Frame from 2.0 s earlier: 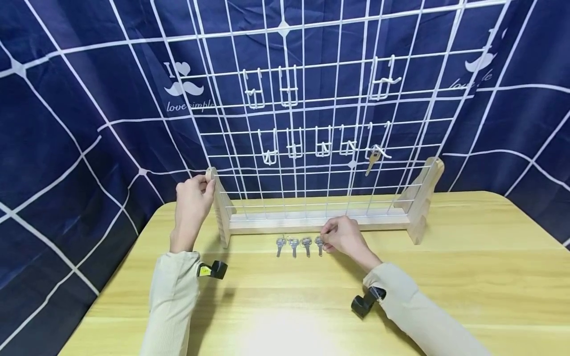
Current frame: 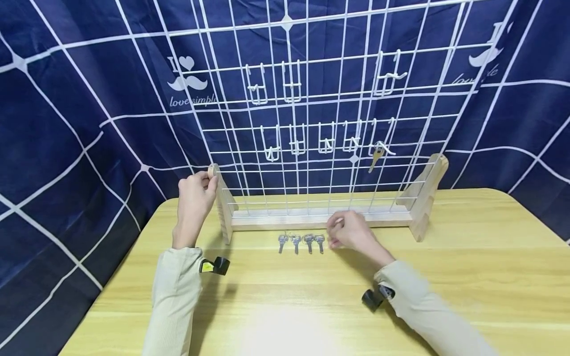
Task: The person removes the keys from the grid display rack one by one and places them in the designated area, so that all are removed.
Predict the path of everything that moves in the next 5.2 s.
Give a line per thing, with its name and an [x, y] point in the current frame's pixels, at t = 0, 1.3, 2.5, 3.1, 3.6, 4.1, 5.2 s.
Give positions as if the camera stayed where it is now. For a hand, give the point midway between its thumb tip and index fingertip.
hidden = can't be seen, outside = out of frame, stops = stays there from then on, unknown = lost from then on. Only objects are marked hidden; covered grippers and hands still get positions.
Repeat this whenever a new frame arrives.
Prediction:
brass-tinted metal key: [376, 157] [375, 157] [384, 168] [389, 172] [384, 183] [370, 193] [353, 213]
right hand: [337, 231] [378, 167] [398, 159] [407, 163] [400, 175] [385, 190] [362, 206]

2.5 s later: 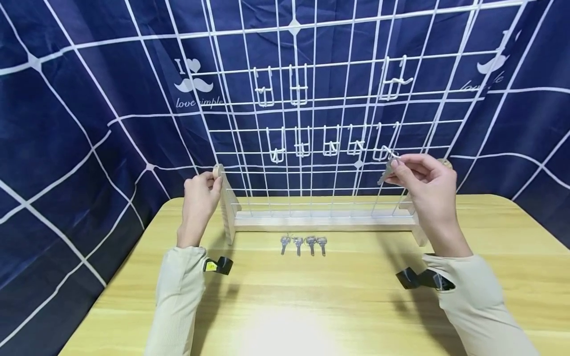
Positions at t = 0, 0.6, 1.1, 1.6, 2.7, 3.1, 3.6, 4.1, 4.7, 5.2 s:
brass-tinted metal key: [387, 171] [393, 175] [387, 187] [373, 197] [356, 216] [347, 233] [342, 240] [337, 245] [334, 244] [332, 244]
right hand: [403, 163] [411, 167] [404, 179] [389, 193] [366, 209] [356, 223] [350, 231] [343, 238] [341, 238] [340, 246]

